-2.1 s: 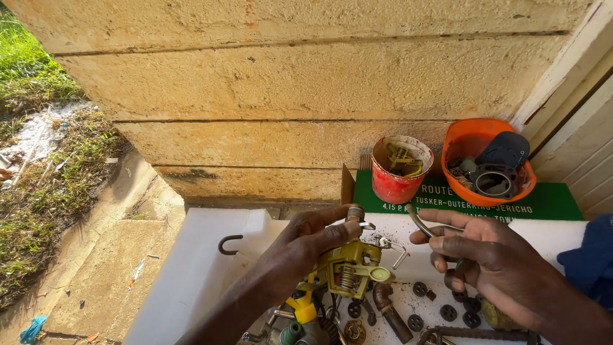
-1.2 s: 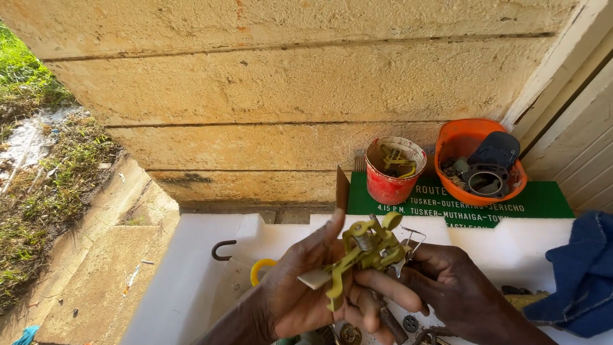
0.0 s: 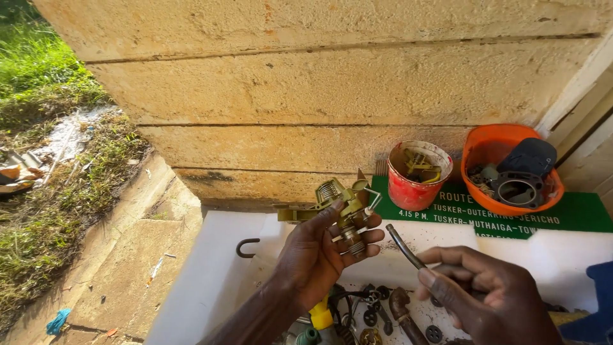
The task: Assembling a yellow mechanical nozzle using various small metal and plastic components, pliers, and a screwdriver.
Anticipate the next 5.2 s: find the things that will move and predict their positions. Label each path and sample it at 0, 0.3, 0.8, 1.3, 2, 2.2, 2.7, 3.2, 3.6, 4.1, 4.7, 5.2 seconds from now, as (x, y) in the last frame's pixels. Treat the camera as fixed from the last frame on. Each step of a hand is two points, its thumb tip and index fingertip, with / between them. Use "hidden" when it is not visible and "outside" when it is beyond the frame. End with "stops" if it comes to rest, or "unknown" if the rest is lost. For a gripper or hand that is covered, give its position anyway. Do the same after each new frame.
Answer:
yellow-green impact sprinkler head: (341, 213) (345, 219) (360, 226) (355, 222) (357, 224) (352, 219) (359, 229) (350, 217) (359, 226) (353, 221) (347, 232) (349, 230)
curved dark metal lever tool: (412, 259) (397, 271) (407, 267) (403, 269) (398, 280) (403, 272) (394, 270) (397, 271) (390, 279) (381, 279) (391, 277) (395, 278)
left hand: (341, 204)/(366, 206) (348, 209)/(372, 218) (362, 220)/(381, 219) (357, 216)/(378, 216) (363, 218)/(383, 217) (360, 214)/(377, 211) (363, 219)/(385, 219) (349, 205)/(369, 204) (361, 213)/(375, 223) (364, 214)/(382, 226) (356, 218)/(370, 214) (352, 214)/(373, 211)
right hand: (424, 278)/(416, 264) (411, 296)/(406, 269) (423, 277)/(409, 269) (407, 285)/(402, 283) (410, 291)/(398, 270) (413, 290)/(406, 267) (403, 293)/(392, 266) (406, 291)/(402, 262) (402, 301)/(390, 266) (394, 303)/(391, 280) (401, 287)/(395, 266) (406, 290)/(389, 283)

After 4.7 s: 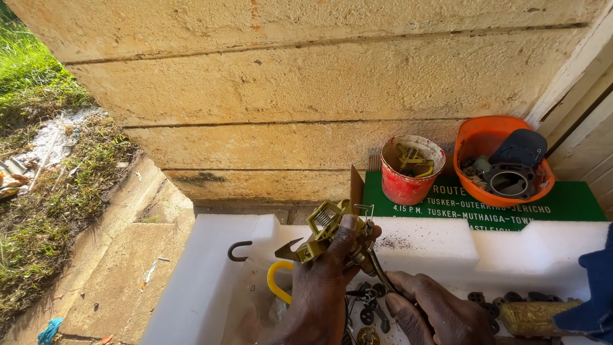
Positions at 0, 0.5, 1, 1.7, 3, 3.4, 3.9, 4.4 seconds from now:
yellow-green impact sprinkler head: (337, 233) (339, 231) (323, 217) (359, 243) (364, 236) (363, 236) (372, 240) (376, 241)
curved dark metal lever tool: (383, 276) (388, 277) (379, 284) (410, 263) (411, 247) (419, 246) (410, 245) (422, 240)
left hand: (345, 218)/(360, 213) (341, 215)/(363, 211) (323, 202)/(351, 210) (359, 222)/(378, 213) (355, 221)/(383, 223) (357, 223)/(379, 217) (366, 229)/(395, 226) (361, 225)/(397, 214)
right hand: (394, 287)/(387, 265) (399, 289)/(382, 282) (393, 305)/(380, 303) (386, 296)/(398, 281) (409, 264)/(404, 264) (403, 261)/(406, 266) (405, 262)/(402, 241) (410, 258)/(403, 259)

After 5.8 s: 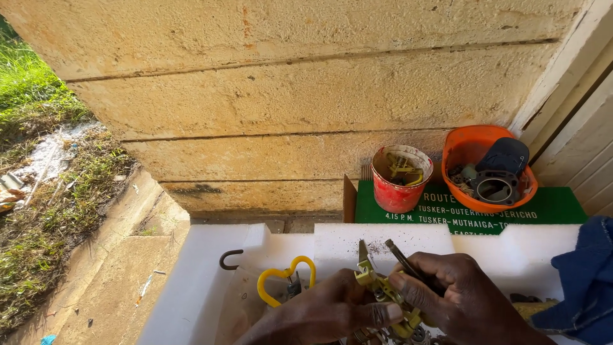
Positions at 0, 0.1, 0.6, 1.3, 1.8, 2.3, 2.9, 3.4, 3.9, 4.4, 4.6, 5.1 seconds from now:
yellow-green impact sprinkler head: (395, 303) (399, 293) (410, 274) (411, 271) (412, 268) (414, 259) (413, 261) (414, 258) (414, 256) (415, 257) (415, 255) (418, 251)
curved dark metal lever tool: (406, 265) (415, 252) (440, 235) (442, 232) (447, 234) (448, 228) (449, 229) (446, 225) (446, 224) (447, 225) (446, 225) (453, 222)
left hand: (399, 306)/(409, 297) (396, 302)/(408, 297) (387, 291)/(385, 268) (386, 287)/(382, 267) (379, 282)/(388, 273) (392, 287)/(378, 243) (387, 281)/(385, 253) (386, 280)/(383, 249) (385, 278)/(383, 242) (387, 274)/(382, 240) (381, 272)/(386, 243) (363, 253)/(373, 234)
right hand: (394, 276)/(399, 298) (401, 266)/(407, 287) (423, 246)/(429, 269) (425, 241)/(418, 255) (428, 247)/(422, 253) (430, 234)/(417, 239) (431, 239)/(417, 242) (431, 237)/(414, 233) (433, 234)/(415, 235) (433, 235)/(414, 232) (432, 234)/(413, 234) (437, 232)/(421, 243)

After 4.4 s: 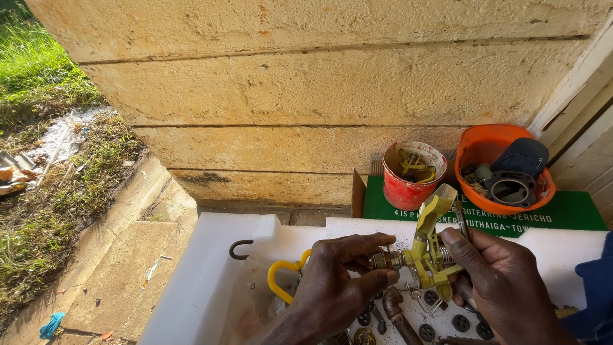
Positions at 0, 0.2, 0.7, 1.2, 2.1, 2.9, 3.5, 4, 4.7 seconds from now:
left hand: (400, 273)/(395, 238) (393, 271)/(399, 241) (374, 250)/(385, 232) (399, 273)/(393, 260) (399, 276)/(388, 256) (370, 251)/(384, 232) (396, 270)/(390, 250) (396, 273)/(388, 244) (401, 274)/(398, 252)
right hand: (448, 235)/(427, 231) (446, 234)/(425, 233) (452, 232)/(434, 242) (443, 240)/(425, 242) (443, 240)/(425, 245) (449, 233)/(430, 239) (441, 235)/(422, 246) (442, 235)/(423, 241) (442, 241)/(423, 248)

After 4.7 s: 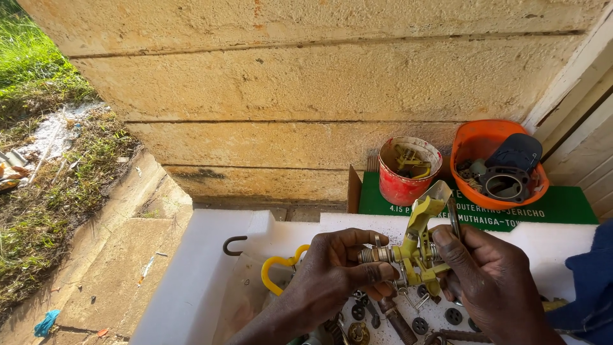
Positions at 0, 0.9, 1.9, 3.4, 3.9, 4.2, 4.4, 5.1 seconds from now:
yellow-green impact sprinkler head: (417, 252) (417, 261) (410, 282) (411, 279) (411, 281) stops
curved dark metal lever tool: (454, 220) (451, 224) (428, 250) (432, 247) (431, 247) (430, 247) (428, 246) (427, 251)
yellow heart-shaped sprinkler on black pipe: (284, 272) (284, 272) (297, 285) (214, 231) (237, 254) (248, 259) (243, 253) (232, 254)
coiled black cable: hidden (315, 317) (315, 317) (315, 317) (315, 317) (315, 317) (315, 317) (322, 305)
left hand: (397, 268)/(394, 247) (378, 244)/(382, 250) (316, 231)/(285, 250) (201, 207)/(208, 206) (234, 229)/(241, 232) (247, 235)/(253, 239) (240, 225)/(248, 218) (312, 282)/(309, 287)
right hand: (437, 236)/(419, 242) (434, 236)/(423, 246) (414, 255)/(441, 272) (418, 252)/(443, 268) (416, 253)/(434, 269) (415, 253)/(434, 270) (416, 252)/(438, 271) (415, 257)/(438, 274)

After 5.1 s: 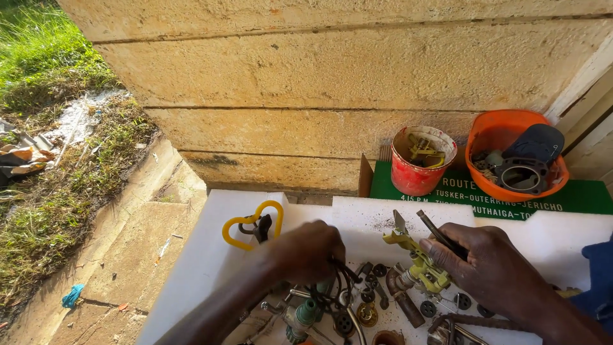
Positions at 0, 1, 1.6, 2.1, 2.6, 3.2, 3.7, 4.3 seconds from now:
yellow-green impact sprinkler head: (424, 268) (430, 275) (454, 282) (453, 291) (452, 304) stops
curved dark metal lever tool: (441, 237) (441, 241) (461, 255) (411, 286) (380, 275) stops
coiled black cable: (335, 284) (265, 245) stops
bent chrome tube assembly: (354, 321) (354, 323) (336, 243) (335, 221) (339, 221) (340, 226) (317, 196) (313, 190)
metal sprinkler spike with green fittings: (302, 319) (302, 319) (302, 319) (302, 319) (302, 319) (302, 319) (298, 310) (295, 293)
left hand: (324, 264)/(321, 269) (342, 320)/(338, 309) (350, 265)/(349, 251) (359, 237)/(354, 230) (363, 234)/(357, 227) (364, 234)/(358, 231) (344, 201)/(334, 203) (338, 193)/(326, 199)
right hand: (427, 244)/(449, 262) (427, 249)/(458, 264) (454, 269)/(453, 251) (422, 296)/(397, 274) outside outside (356, 339)/outside (359, 281)/(330, 291)

